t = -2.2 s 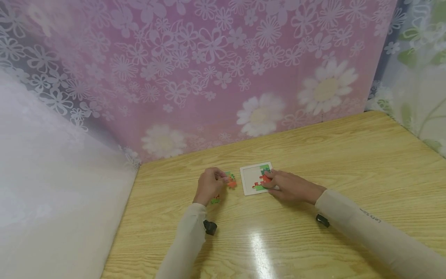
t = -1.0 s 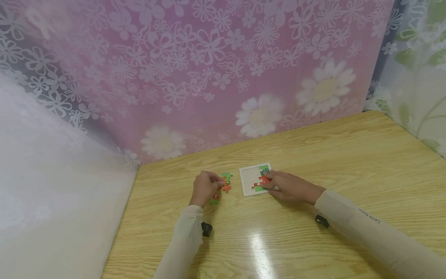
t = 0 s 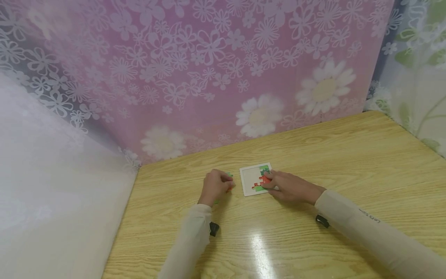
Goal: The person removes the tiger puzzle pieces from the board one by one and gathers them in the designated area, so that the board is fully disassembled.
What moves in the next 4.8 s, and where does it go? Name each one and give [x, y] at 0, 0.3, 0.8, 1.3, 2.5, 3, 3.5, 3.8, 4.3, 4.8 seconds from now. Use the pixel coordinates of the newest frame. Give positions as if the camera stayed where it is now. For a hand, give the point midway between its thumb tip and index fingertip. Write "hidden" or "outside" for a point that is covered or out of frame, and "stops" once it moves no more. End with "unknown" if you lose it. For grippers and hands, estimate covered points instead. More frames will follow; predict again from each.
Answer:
green and red edge puzzle piece: [257, 187] [257, 187] [257, 187] [259, 187] [259, 187] [257, 186] [244, 185] [237, 187] [229, 192] [227, 196]
left hand: [238, 182] [250, 184] [261, 187] [261, 187] [261, 185] [258, 183] [243, 183] [236, 185] [229, 190] [227, 193]

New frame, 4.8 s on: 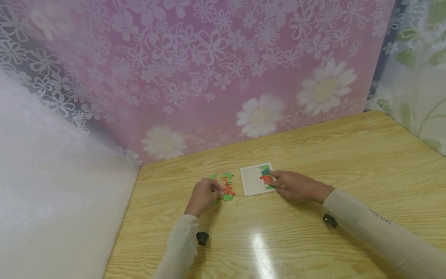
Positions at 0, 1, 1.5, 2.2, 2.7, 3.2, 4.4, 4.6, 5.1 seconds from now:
green and teal corner puzzle piece: [265, 170] [265, 170] [265, 170] [269, 170] [269, 170] [268, 169] [244, 171] [240, 172] [237, 173]
left hand: [228, 193] [233, 191] [259, 178] [271, 172] [270, 173] [270, 171] [247, 174] [243, 174] [240, 176]

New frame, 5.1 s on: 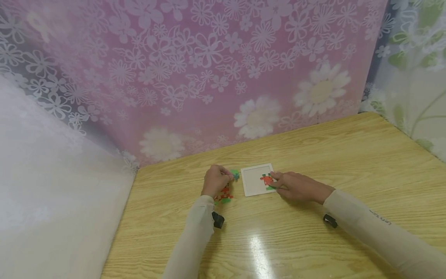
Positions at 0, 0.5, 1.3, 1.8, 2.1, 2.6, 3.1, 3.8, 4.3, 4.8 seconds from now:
red and dark green puzzle piece: [267, 179] [267, 179] [267, 179] [267, 179] [267, 179] [268, 179] [268, 179] [267, 179] [267, 177] [247, 176]
left hand: [237, 177] [238, 178] [246, 175] [266, 179] [269, 179] [269, 180] [269, 180] [268, 179] [266, 177] [245, 177]

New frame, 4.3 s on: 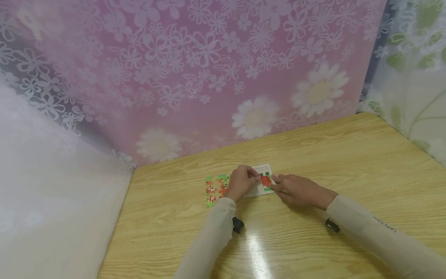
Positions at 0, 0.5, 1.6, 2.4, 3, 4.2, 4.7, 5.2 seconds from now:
red and dark green puzzle piece: [265, 178] [245, 177] [235, 187] [236, 188] hidden hidden hidden hidden
red and light green corner puzzle piece: [268, 188] [268, 188] [268, 188] [268, 188] [268, 188] [268, 185] [267, 185] [257, 182]
left hand: [264, 178] [243, 178] [235, 187] [236, 187] [255, 184] [270, 186] [267, 183] [258, 180]

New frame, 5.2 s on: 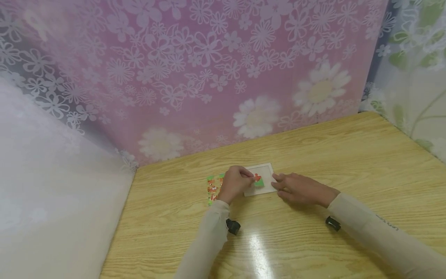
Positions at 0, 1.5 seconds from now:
red and light green corner puzzle piece: [258, 181] [238, 196]
left hand: [259, 179] [239, 196]

